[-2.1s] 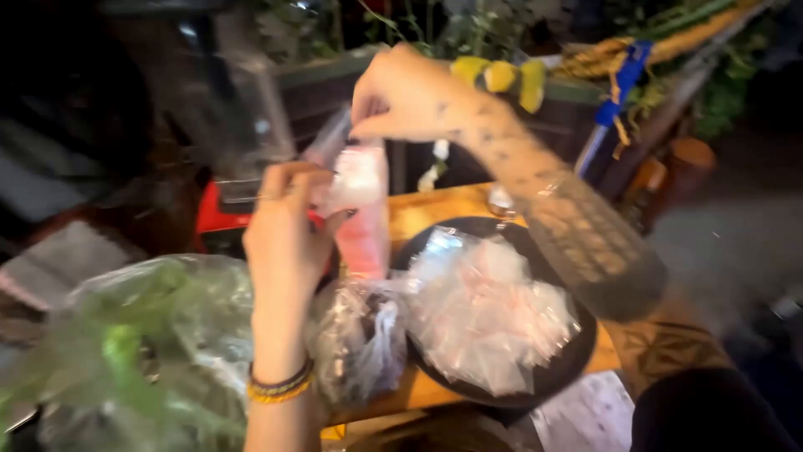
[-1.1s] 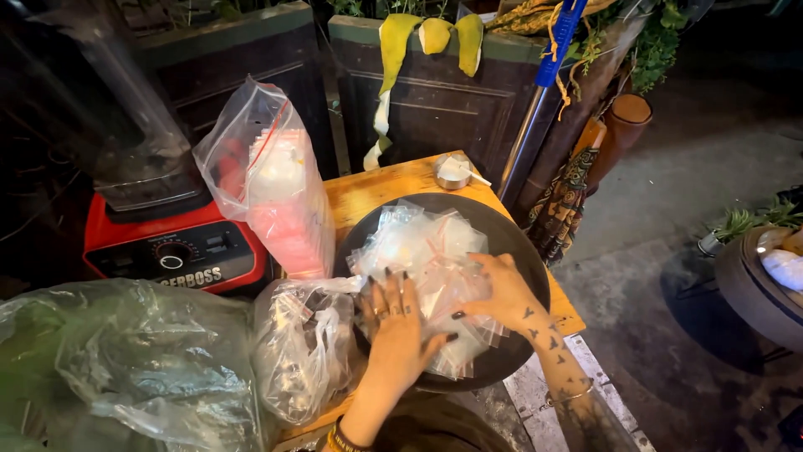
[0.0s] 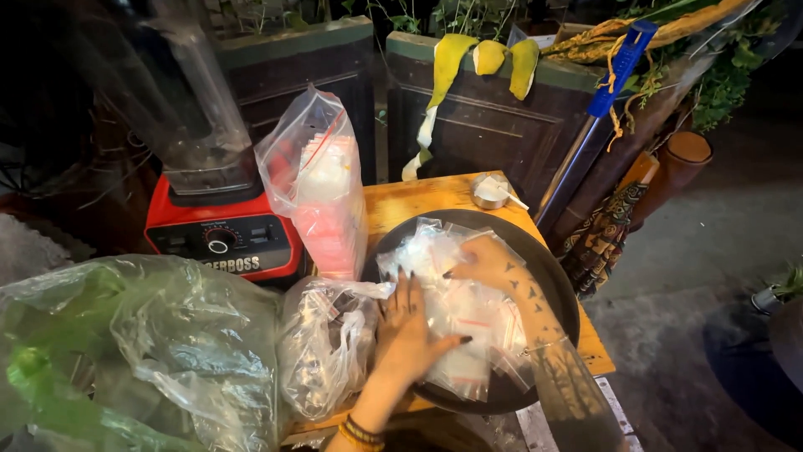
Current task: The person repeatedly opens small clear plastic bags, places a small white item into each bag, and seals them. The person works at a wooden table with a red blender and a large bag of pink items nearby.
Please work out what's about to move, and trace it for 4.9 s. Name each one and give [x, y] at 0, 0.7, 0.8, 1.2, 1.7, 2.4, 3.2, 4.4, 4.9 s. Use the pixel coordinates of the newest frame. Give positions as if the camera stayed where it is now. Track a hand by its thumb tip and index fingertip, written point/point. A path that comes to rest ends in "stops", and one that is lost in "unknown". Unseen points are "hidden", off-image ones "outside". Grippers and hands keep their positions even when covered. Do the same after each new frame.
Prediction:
stack of small clear zip bags: hidden [434, 272] [434, 270] [430, 259] [426, 257] [426, 261] [442, 270] [442, 277] [437, 267]
left hand: [463, 338]/[413, 274] [438, 242]/[447, 245] [419, 247]/[429, 262] [409, 248]/[419, 259] [421, 257]/[428, 252] [421, 263]/[426, 242] [446, 265]/[454, 260] [430, 270]/[434, 268] [427, 262]/[420, 257]
right hand: [451, 272]/[479, 261] [454, 279]/[459, 275] [458, 278]/[462, 276] [469, 269]/[471, 270] [484, 256]/[488, 257] [467, 265]/[475, 267] [458, 266]/[465, 272] [453, 273]/[449, 288] [450, 278]/[446, 277]

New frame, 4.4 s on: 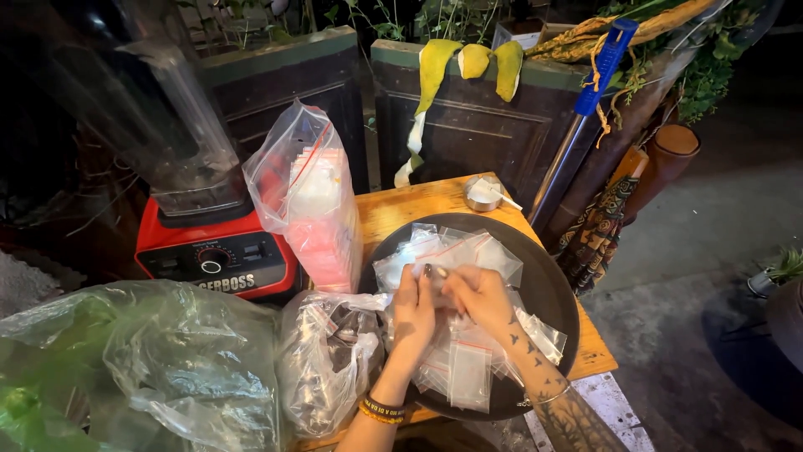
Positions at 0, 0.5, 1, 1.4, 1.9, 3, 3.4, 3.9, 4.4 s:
stack of small clear zip bags: [437, 282] [430, 273] [427, 263] [431, 279] [428, 287] [413, 279] [414, 283] [419, 283] [434, 280]
left hand: [424, 276]/[428, 273] [421, 268]/[413, 263] [426, 266]/[428, 269] [441, 258]/[427, 268] [438, 280]/[433, 257] [402, 263]/[405, 254] [394, 254]/[420, 267] [407, 263]/[415, 256] [431, 258]/[428, 253]
right hand: [447, 278]/[444, 293] [444, 283]/[441, 282] [450, 269]/[459, 256] [446, 274]/[447, 286] [424, 343]/[424, 251] [465, 330]/[465, 287] [468, 336]/[476, 330] [477, 281]/[469, 274] [436, 281]/[447, 235]

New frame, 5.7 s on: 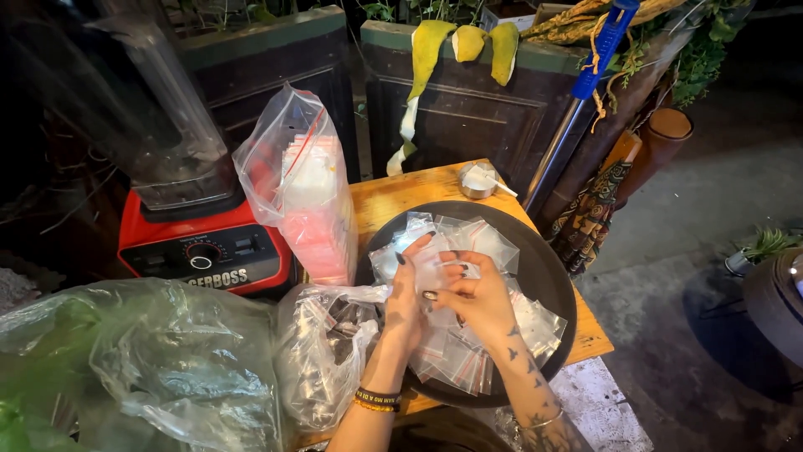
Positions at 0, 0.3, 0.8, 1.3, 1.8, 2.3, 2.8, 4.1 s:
stack of small clear zip bags: [429, 270] [424, 279] [424, 287] [409, 283] [411, 284] [413, 285] [417, 284] [430, 296]
left hand: [401, 251]/[427, 234] [413, 259]/[402, 237] [410, 255]/[404, 244] [402, 256]/[389, 246] [397, 254]/[392, 243] [390, 255]/[397, 247] [404, 258]/[395, 241] [430, 259]/[421, 252]
right hand: [434, 297]/[457, 259] [433, 302]/[454, 253] [446, 306]/[450, 296] [464, 305]/[478, 300] [486, 288]/[484, 270] [493, 265]/[508, 241] [465, 280]/[484, 253] [456, 238]/[461, 205]

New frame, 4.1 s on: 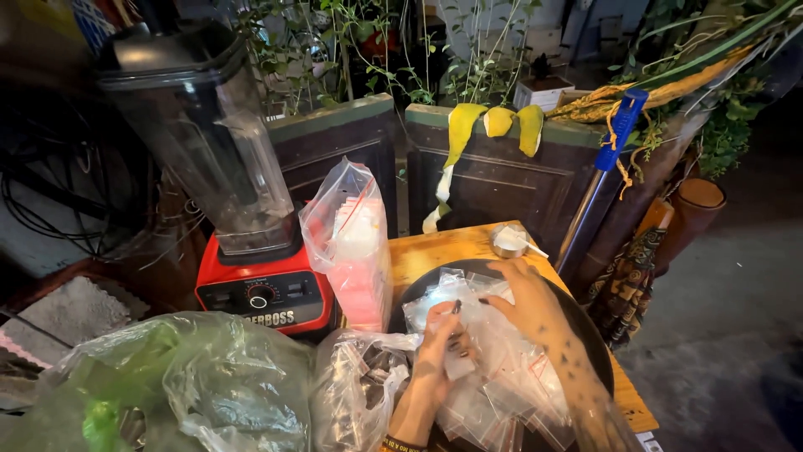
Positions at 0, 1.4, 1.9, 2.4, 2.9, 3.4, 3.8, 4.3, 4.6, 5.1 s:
stack of small clear zip bags: [457, 352] [454, 343] [459, 350] [458, 349] [447, 340] [448, 346] [449, 346] [455, 346] [452, 347] [445, 339]
bunch of small clear red-striped zip bags: hidden hidden hidden hidden hidden [505, 310] [502, 282] [465, 294] [464, 295] [457, 298]
left hand: [458, 315]/[449, 308] [447, 314]/[445, 304] [445, 313]/[453, 309] [418, 303]/[462, 311] [422, 308]/[425, 295] [426, 306]/[433, 301] [428, 306]/[434, 301] [474, 319]/[448, 287] [441, 311]/[441, 307] [435, 306]/[429, 318]
right hand: [483, 296]/[488, 265] [465, 334]/[462, 333] [473, 281]/[475, 266] [443, 326]/[450, 317] [503, 285]/[500, 269] [505, 322]/[508, 309] [515, 262]/[519, 255] [471, 280]/[473, 279] [474, 279]/[470, 280] [477, 289]/[471, 282]

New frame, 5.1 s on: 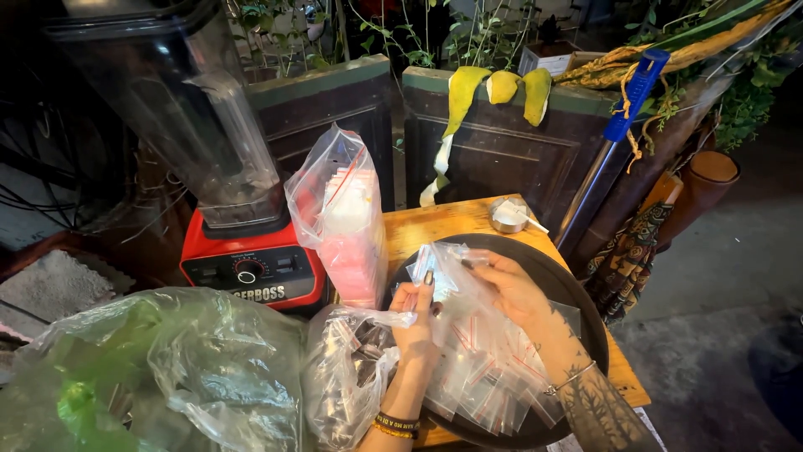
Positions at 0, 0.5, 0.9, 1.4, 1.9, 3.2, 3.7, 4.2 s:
stack of small clear zip bags: [438, 314] [452, 328] [454, 330] [453, 320] [455, 321] [444, 311] [441, 306] [433, 307]
bunch of small clear red-striped zip bags: [452, 272] [473, 290] [478, 303] [473, 289] [467, 275] [459, 269] [455, 270] [446, 276]
left hand: [429, 280]/[422, 292] [429, 282]/[454, 290] [454, 297]/[457, 287] [445, 286]/[455, 263] [455, 291]/[430, 275] [439, 285]/[418, 254] [455, 295]/[416, 251] [405, 280]/[409, 264]
right hand: [472, 264]/[466, 257] [478, 282]/[471, 261] [477, 290]/[467, 274] [477, 276]/[474, 254] [481, 262]/[484, 246] [475, 263]/[475, 250] [460, 269]/[459, 255] [442, 288]/[446, 266]

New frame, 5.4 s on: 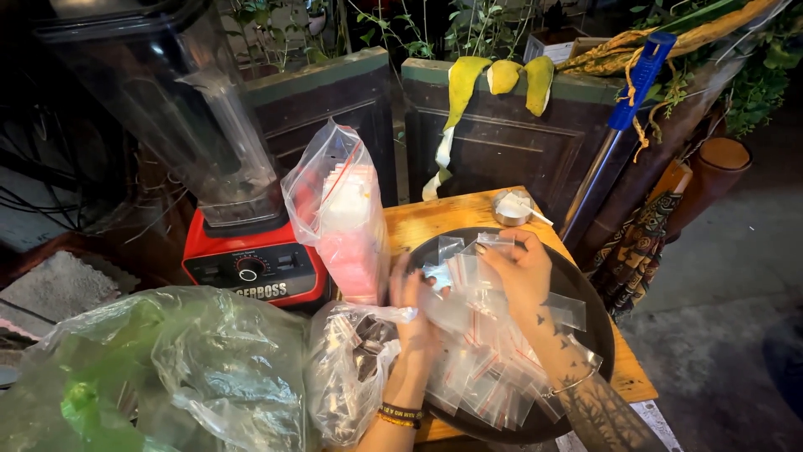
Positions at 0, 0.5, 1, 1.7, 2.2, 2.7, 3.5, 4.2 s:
bunch of small clear red-striped zip bags: [489, 247] [490, 245] [490, 248] [465, 249] hidden hidden hidden hidden
left hand: [416, 271]/[408, 255] [430, 280]/[408, 278] [419, 274]/[415, 269] [420, 275]/[415, 254] [413, 278]/[402, 259] [407, 275]/[398, 265] [418, 281]/[414, 260] [398, 272]/[434, 261]
right hand: [483, 251]/[502, 234] [482, 252]/[499, 233] [503, 248]/[508, 218] [476, 255]/[478, 261] [448, 284]/[457, 296] [450, 341]/[458, 296] [470, 273]/[477, 245] [453, 285]/[442, 270]

